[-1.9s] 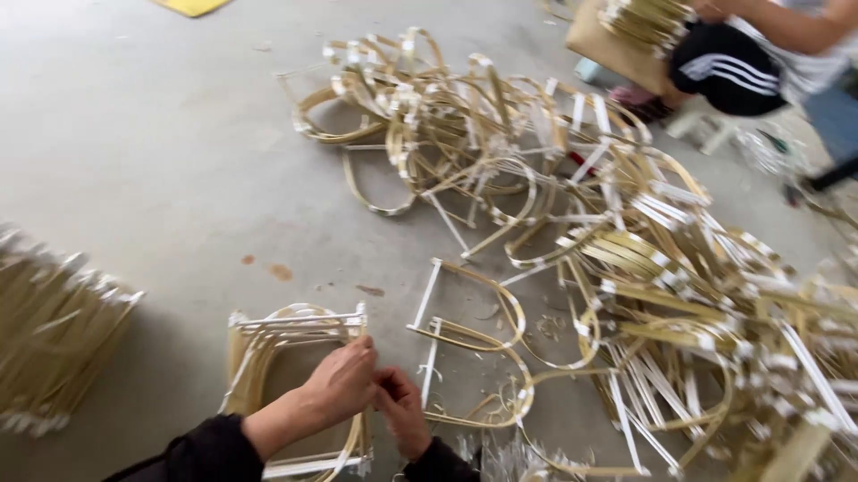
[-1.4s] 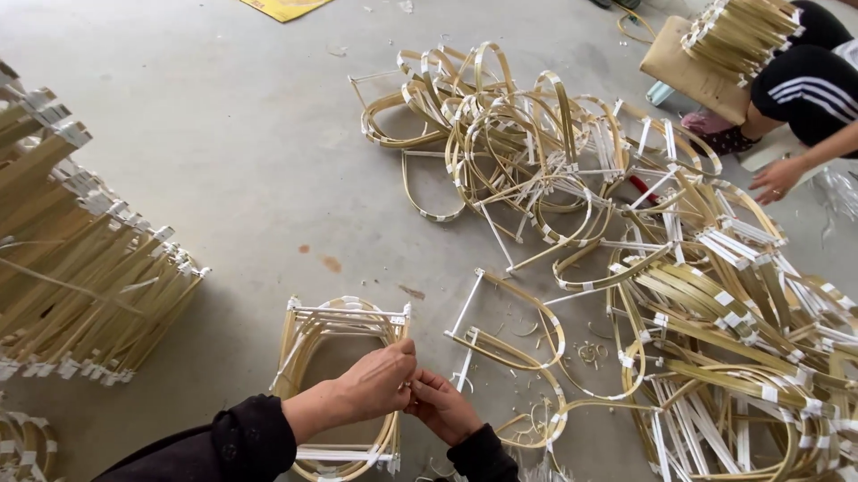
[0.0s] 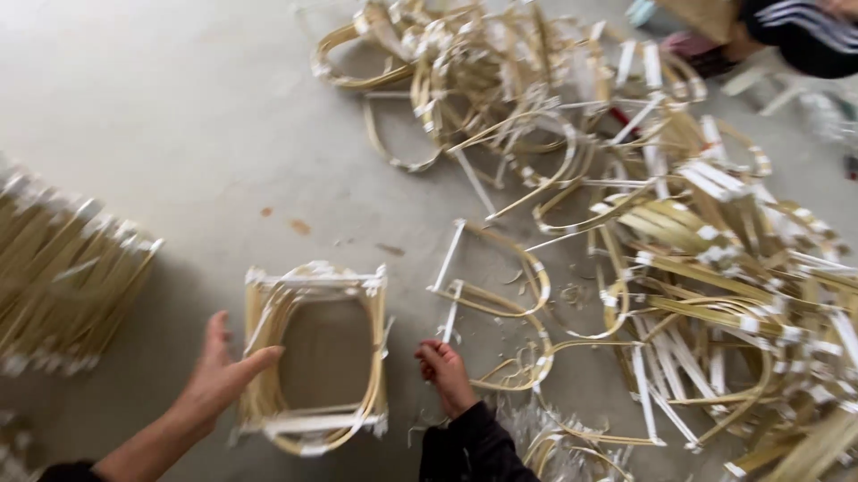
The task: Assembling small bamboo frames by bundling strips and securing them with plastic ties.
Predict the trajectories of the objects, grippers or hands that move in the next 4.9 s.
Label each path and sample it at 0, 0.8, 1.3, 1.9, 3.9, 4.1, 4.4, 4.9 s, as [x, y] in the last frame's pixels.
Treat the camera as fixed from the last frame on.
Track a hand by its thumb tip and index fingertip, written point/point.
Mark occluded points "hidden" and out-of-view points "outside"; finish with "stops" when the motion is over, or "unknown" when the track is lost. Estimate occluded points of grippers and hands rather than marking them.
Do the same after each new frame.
tied bundle of bamboo frames: [316, 356] [339, 354] [348, 361] [312, 319] hidden hidden hidden hidden
left hand: [276, 351]/[233, 307] [256, 378]/[275, 311] [230, 401]/[253, 324] [244, 435]/[245, 359] unknown
right hand: [425, 350]/[421, 348] [444, 365]/[433, 349] [513, 409]/[491, 402] [399, 428]/[386, 397] unknown

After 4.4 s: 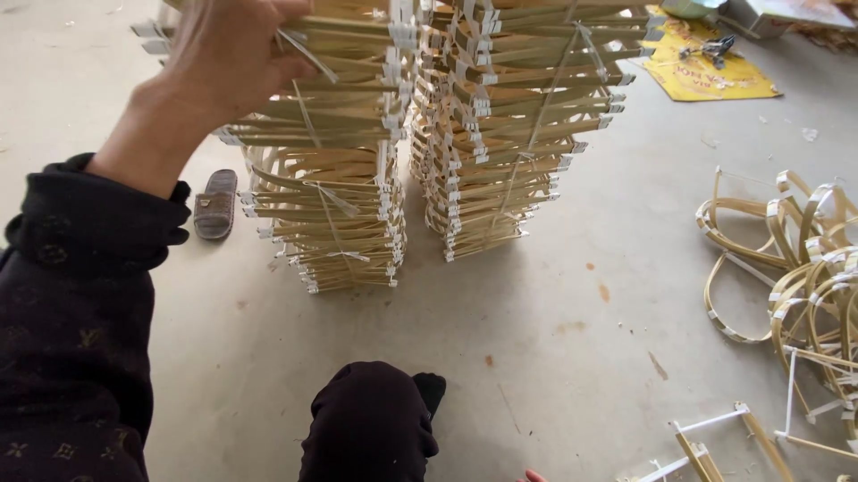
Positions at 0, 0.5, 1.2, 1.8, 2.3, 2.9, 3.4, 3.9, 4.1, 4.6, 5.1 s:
clear plastic tie: hidden hidden hidden hidden outside outside [834, 354] [681, 335] [686, 319] [721, 258] [700, 275]
U-shaped bamboo frame: [748, 466] [748, 466] [748, 466] [748, 466] [748, 466] [748, 466] [748, 466] [761, 450] [708, 374] [639, 361] [658, 387]
left hand: [313, 73]/[303, 34] [381, 143]/[385, 48] [571, 471]/[600, 467] outside/[612, 476] outside/[639, 470] [657, 400]/[659, 409] [602, 338]/[590, 345] [546, 343]/[544, 357] [573, 333]/[567, 364] [617, 329]/[609, 343] [616, 340]/[620, 360]

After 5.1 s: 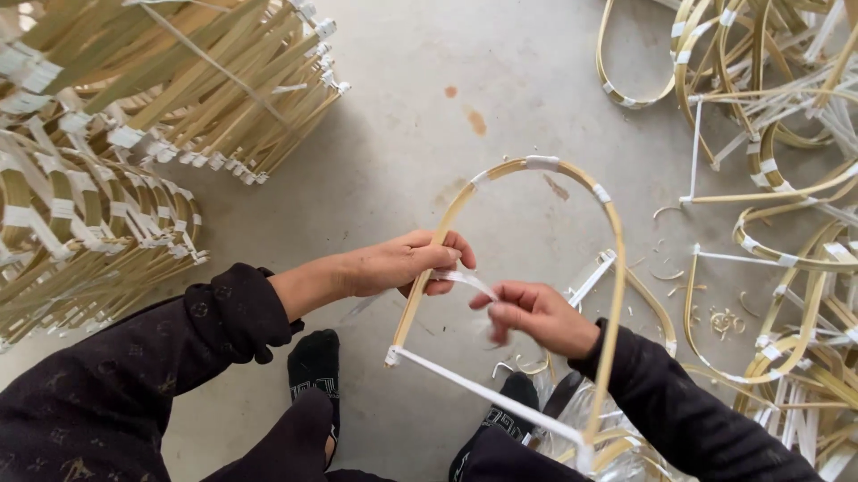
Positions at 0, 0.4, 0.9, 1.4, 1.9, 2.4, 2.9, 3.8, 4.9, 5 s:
clear plastic tie: [456, 277] [488, 243] [507, 235] stops
U-shaped bamboo frame: [516, 295] [480, 245] [471, 240] [482, 244] stops
small bunch of U-shaped bamboo frames: [617, 315] [617, 315] [612, 322] [769, 242] [672, 194] [700, 184] [674, 254] [717, 226] [663, 121] [690, 157]
left hand: [454, 256]/[468, 273] [444, 227]/[442, 217] [430, 236]/[438, 195] [504, 234]/[510, 212] [593, 245]/[573, 178] [585, 217]/[590, 171] [630, 327]/[658, 263] [628, 290]/[628, 290] [553, 192]/[567, 191] [570, 213]/[583, 215]
right hand: [502, 303]/[484, 295] [561, 257]/[558, 260] [645, 298]/[651, 285] [774, 269]/[773, 267] [701, 235]/[703, 239] [710, 232]/[702, 224] [719, 224]/[690, 250] [736, 226]/[699, 242] [830, 288]/[799, 265] [709, 251]/[686, 236]

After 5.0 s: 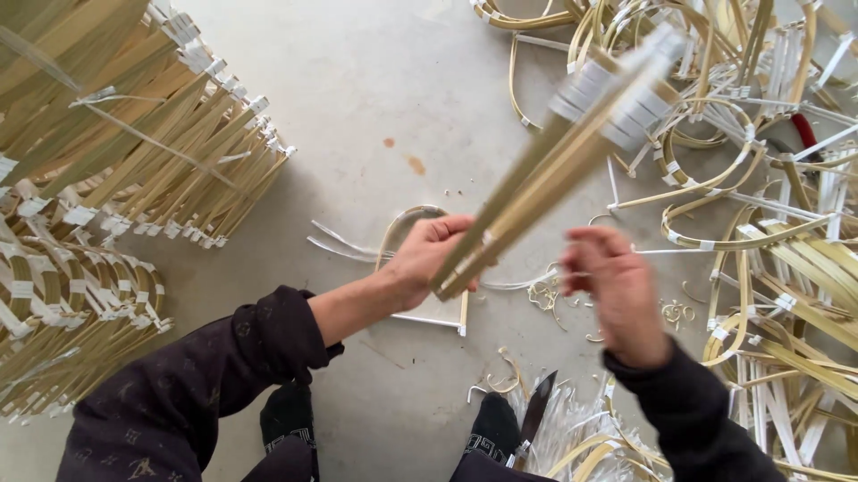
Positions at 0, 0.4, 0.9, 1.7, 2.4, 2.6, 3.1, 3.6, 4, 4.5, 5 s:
small bunch of U-shaped bamboo frames: [556, 167] [575, 177] [531, 237] [432, 248] [415, 274] stops
U-shaped bamboo frame: [690, 308] [690, 308] [690, 308] [690, 308] [667, 306] [662, 251] [530, 242] [478, 293] [423, 283] stops
curly bamboo shavings: [563, 295] [563, 295] [563, 295] [563, 295] [563, 295] [563, 295] [563, 295] [563, 295] [563, 295] [575, 299] [658, 322]
left hand: [480, 230]/[496, 231] [496, 251]/[506, 267] [442, 232]/[454, 234] [413, 355]/[454, 335] [368, 277]/[353, 247] [373, 269]/[358, 236] [450, 238]/[451, 208] [415, 314]/[426, 305] [368, 295]/[371, 291] [377, 283]/[371, 247] [381, 280]/[372, 253]
right hand: [601, 245]/[583, 236] [519, 260]/[510, 254] [571, 237]/[554, 233] [480, 295]/[478, 286] [629, 327]/[636, 320] [660, 287]/[661, 279] [589, 316]/[579, 309] [508, 280]/[505, 257] [491, 285]/[484, 264] [545, 334]/[531, 298] [517, 309]/[507, 290]

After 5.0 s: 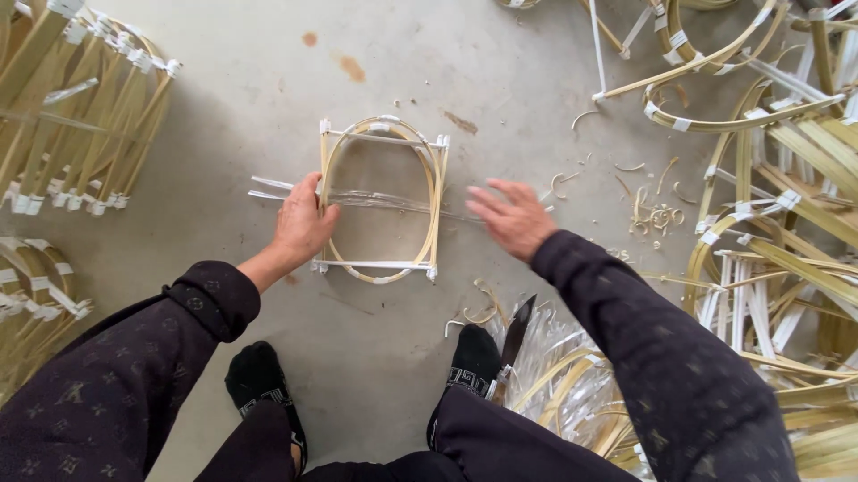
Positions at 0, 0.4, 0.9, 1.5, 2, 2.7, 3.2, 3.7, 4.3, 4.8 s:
U-shaped bamboo frame: [721, 96] [721, 96] [721, 96] [721, 96] [692, 97] [361, 199] [385, 197] [377, 206] [377, 206] hidden
U-shaped bamboo frame: [628, 318] [628, 318] [628, 318] [628, 318] [628, 318] [636, 310] [639, 306] [456, 208] [399, 217] [368, 206]
curly bamboo shavings: [643, 221] [643, 221] [595, 224] [633, 218] stops
left hand: [333, 206]/[318, 175] [287, 184]/[288, 165] [280, 206]/[283, 200] [296, 198]/[294, 179] [297, 180]/[297, 159] [309, 174]/[314, 156] [329, 203]/[319, 175] [350, 167]/[365, 146] [343, 248]/[342, 223] [307, 224]/[295, 192]
right hand: [491, 221]/[479, 202] [562, 203]/[560, 193] [552, 235]/[554, 228] [561, 246]/[562, 238] [664, 154]/[668, 142] [430, 274]/[414, 257] [588, 325]/[601, 321] [596, 168]/[563, 157] [469, 164]/[459, 144] [498, 152]/[508, 106]

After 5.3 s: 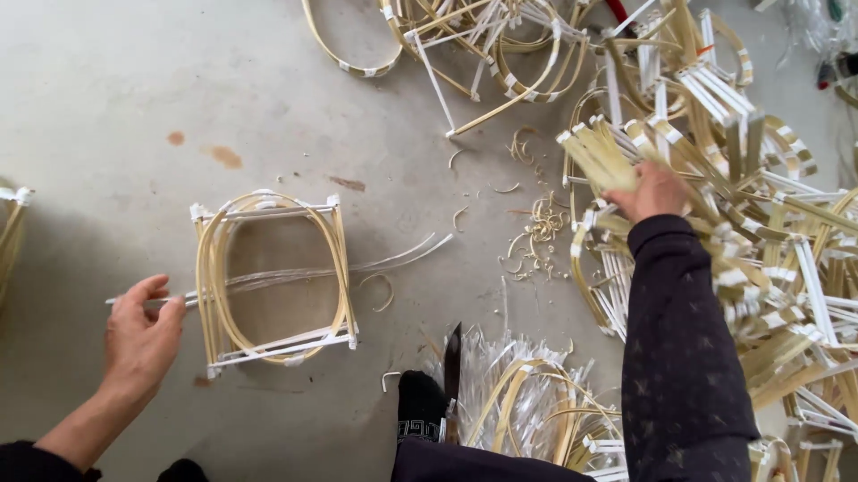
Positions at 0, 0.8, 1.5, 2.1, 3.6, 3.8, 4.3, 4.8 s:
bunch of U-shaped bamboo frames: [610, 163] [239, 221] outside outside [278, 268] [278, 268] hidden hidden
U-shaped bamboo frame: hidden [467, 172] [467, 172] [467, 172] [483, 149] [429, 154] [303, 251] [295, 251]
U-shaped bamboo frame: [489, 64] [489, 64] [489, 64] [489, 64] [489, 64] [489, 64] [489, 64] [420, 110]
left hand: [178, 302]/[162, 278] [358, 228]/[373, 193] outside outside [188, 286]/[178, 254] [178, 256]/[173, 232] [215, 267]/[197, 237] [204, 263]/[189, 236]
right hand: [607, 193]/[637, 176] [387, 285]/[394, 241] [372, 287]/[352, 273] [364, 210]/[361, 205] [487, 206]/[487, 200] [461, 213]/[463, 203] [402, 198]/[394, 170] [452, 160]/[450, 149]

